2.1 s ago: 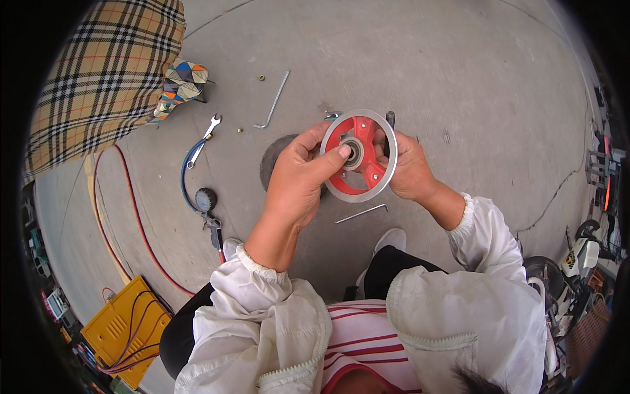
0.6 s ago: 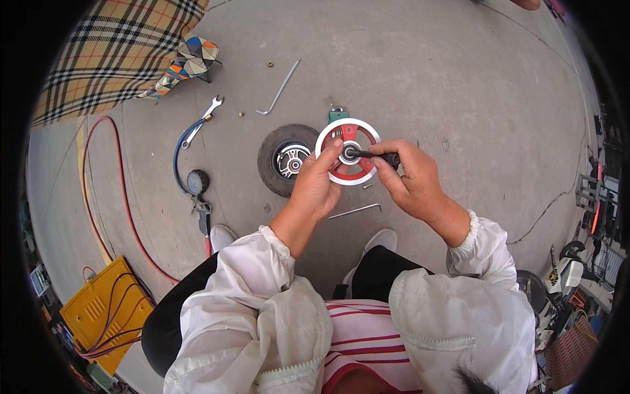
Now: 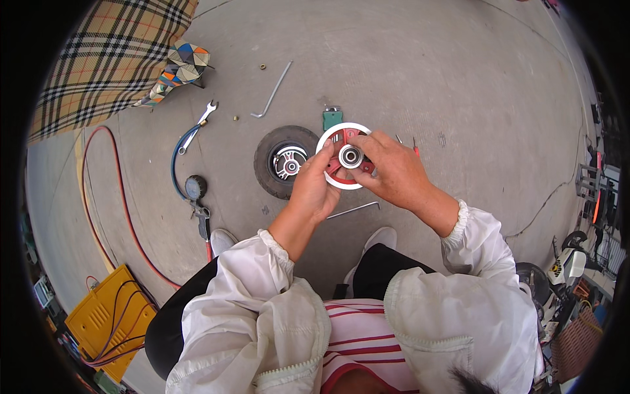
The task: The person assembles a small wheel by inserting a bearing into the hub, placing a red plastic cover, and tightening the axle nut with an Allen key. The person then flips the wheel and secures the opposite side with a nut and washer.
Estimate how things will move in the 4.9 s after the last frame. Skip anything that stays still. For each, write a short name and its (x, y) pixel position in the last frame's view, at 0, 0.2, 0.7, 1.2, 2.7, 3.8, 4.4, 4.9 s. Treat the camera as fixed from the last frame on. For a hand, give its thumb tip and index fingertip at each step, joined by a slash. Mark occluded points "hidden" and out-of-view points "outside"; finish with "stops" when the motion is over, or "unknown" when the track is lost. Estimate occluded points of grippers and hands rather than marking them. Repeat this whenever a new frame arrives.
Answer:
red hub half with silver rim: (348, 156) (347, 156) (346, 155) (346, 157) (345, 161) (339, 159) (346, 157) (336, 165)
black axle bolt: hidden hidden hidden hidden hidden (365, 162) (365, 157) (345, 167)
left hand: (327, 141)/(345, 138) (330, 143)/(347, 139) (334, 148)/(345, 141) (322, 143)/(347, 136) (334, 159)/(344, 154) (328, 153)/(340, 144) (334, 157)/(344, 145) (320, 156)/(340, 151)
right hand: (354, 172)/(355, 144) (351, 172)/(357, 147) (351, 170)/(356, 145) (350, 173)/(353, 144) (349, 179)/(351, 146) (362, 184)/(367, 158) (361, 166)/(362, 151) (342, 176)/(336, 159)

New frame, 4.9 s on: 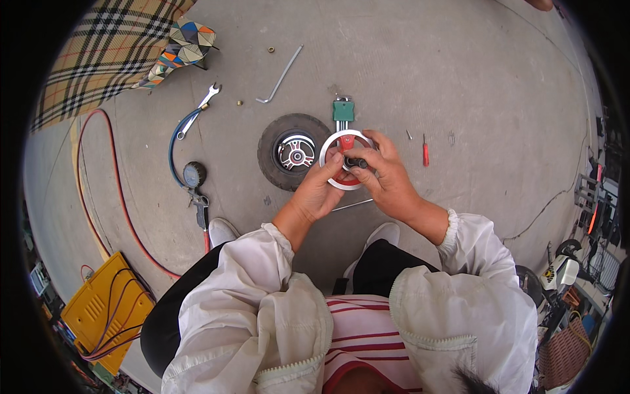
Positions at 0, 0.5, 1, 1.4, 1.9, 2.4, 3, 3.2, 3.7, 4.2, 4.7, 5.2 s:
red hub half with silver rim: (348, 160) (345, 157) (350, 170) (293, 166) (284, 156) (288, 158) (281, 161) (282, 163) (293, 162) (293, 162) (289, 162) (285, 159)
black axle bolt: (358, 163) (348, 161) (350, 174) hidden hidden hidden hidden hidden hidden hidden hidden hidden
left hand: (333, 149)/(353, 144) (338, 153)/(348, 143) (346, 173)/(351, 161) (294, 165)/(298, 154) (281, 153)/(285, 148) (288, 156)/(291, 149) (278, 158)/(282, 153) (280, 161)/(284, 155) (293, 160)/(295, 156) (292, 160)/(295, 155) (285, 161)/(289, 156) (282, 157)/(286, 154)
right hand: (355, 172)/(349, 153) (350, 174)/(360, 136) (350, 175)/(352, 159) (323, 153)/(318, 155) (322, 149)/(332, 141) (322, 149)/(327, 146) (320, 155)/(328, 149) (319, 155)/(328, 149) (321, 155)/(329, 149) (323, 159)/(331, 140) (316, 152)/(329, 152) (320, 133)/(302, 141)

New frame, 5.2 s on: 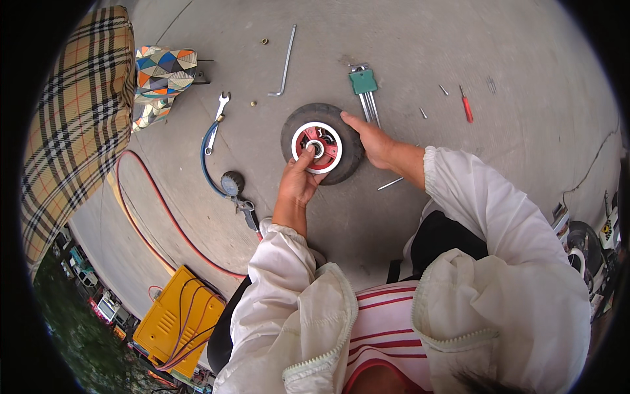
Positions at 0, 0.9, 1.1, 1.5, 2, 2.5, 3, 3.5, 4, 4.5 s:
red hub half with silver rim: (316, 148) (309, 154) (310, 153) (312, 158) (343, 132) (393, 151) (399, 165) (422, 154) (422, 150) (418, 158)
black axle bolt: hidden hidden hidden hidden (342, 134) (393, 152) (396, 167) (422, 158) (423, 151) hidden
small black rubber tire: (323, 144) (317, 150) (318, 151) (318, 154) (346, 130) (393, 149) (403, 159) (419, 149) (421, 151) hidden
left hand: (311, 147)/(315, 141) (302, 153)/(309, 151) (305, 157)/(289, 163) (308, 158)/(281, 150) (242, 123)/(287, 108) (296, 115)/(339, 105) (355, 131)/(350, 100) (334, 114)/(390, 115) unknown
right hand: (344, 112)/(330, 124) (334, 130)/(318, 139) (333, 131)/(317, 139) (335, 133)/(319, 139) (414, 92)/(361, 99) (480, 130)/(421, 117) (475, 146)/(423, 132) (493, 107)/(447, 105) (491, 83)/(445, 94) (482, 120)/(487, 67)

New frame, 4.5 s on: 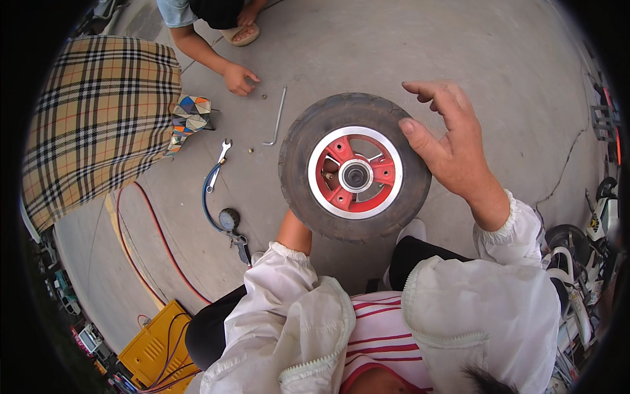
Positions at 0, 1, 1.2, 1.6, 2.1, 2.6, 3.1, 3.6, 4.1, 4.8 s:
red hub half with silver rim: (370, 174) (357, 182) (359, 183) (361, 184) (358, 174) (353, 168) (358, 161) (364, 154) (377, 170) (406, 174)
small black rubber tire: hidden hidden hidden hidden hidden hidden hidden (354, 153) (389, 167) (398, 174)
right hand: (396, 133)/(400, 101) (370, 195)/(365, 174) (370, 196)/(369, 182) (368, 192)/(369, 180) (353, 183)/(350, 170) (350, 194)/(339, 173) (375, 205)/(362, 153) (373, 185)/(369, 143) (405, 155)/(378, 149) (417, 169)/(397, 151)

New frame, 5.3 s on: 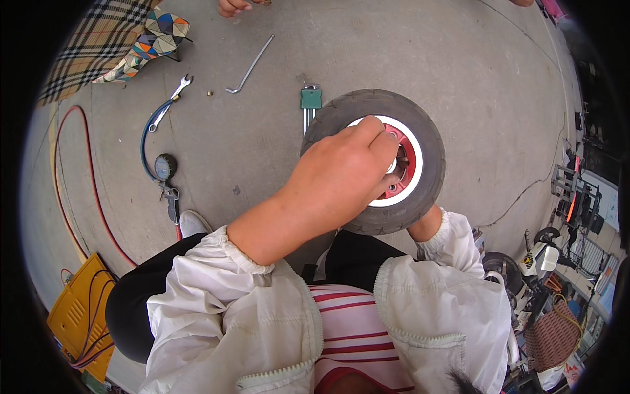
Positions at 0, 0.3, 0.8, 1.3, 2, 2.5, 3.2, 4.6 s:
red hub half with silver rim: (384, 162) (385, 158) (386, 161) (370, 140) (350, 108) (333, 127) (342, 119) (327, 138)
small black rubber tire: (374, 162) (375, 158) (378, 160) (381, 142) (336, 102) (339, 116) (342, 111) (345, 125)
left hand: (389, 179)/(393, 148) (392, 180)/(391, 149) (389, 183)/(393, 151) (368, 133)/(362, 120) unknown
right hand: (381, 170)/(375, 139) (391, 160)/(378, 139) (391, 159)/(378, 140) (393, 136)/(372, 120) (359, 142)/(368, 87) (339, 155)/(348, 107) (342, 150)/(362, 102) (342, 175)/(343, 140)

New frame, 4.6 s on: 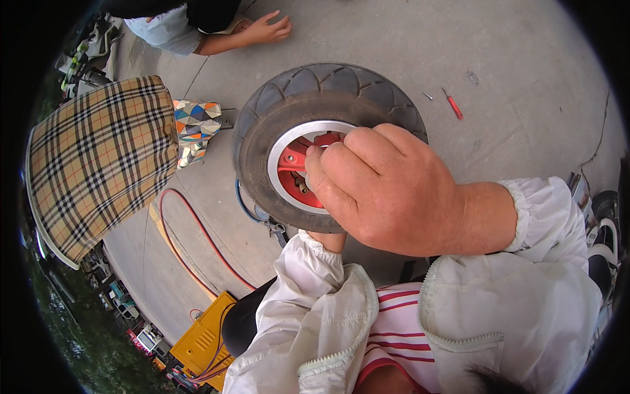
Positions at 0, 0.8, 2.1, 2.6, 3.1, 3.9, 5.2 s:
red hub half with silver rim: (317, 167) hidden (352, 150) (353, 161) (356, 163) (373, 151) (392, 196)
black axle bolt: hidden hidden (356, 156) (357, 169) (361, 170) (349, 136) hidden
small black rubber tire: (328, 149) hidden (346, 141) (347, 149) (352, 151) (390, 159) (393, 208)
right hand: (351, 187)/(325, 164) (413, 127)/(406, 100) (385, 135)/(376, 92) (388, 152)/(374, 103) (388, 153)/(372, 118) (403, 142)/(391, 97) (386, 175)/(393, 173)

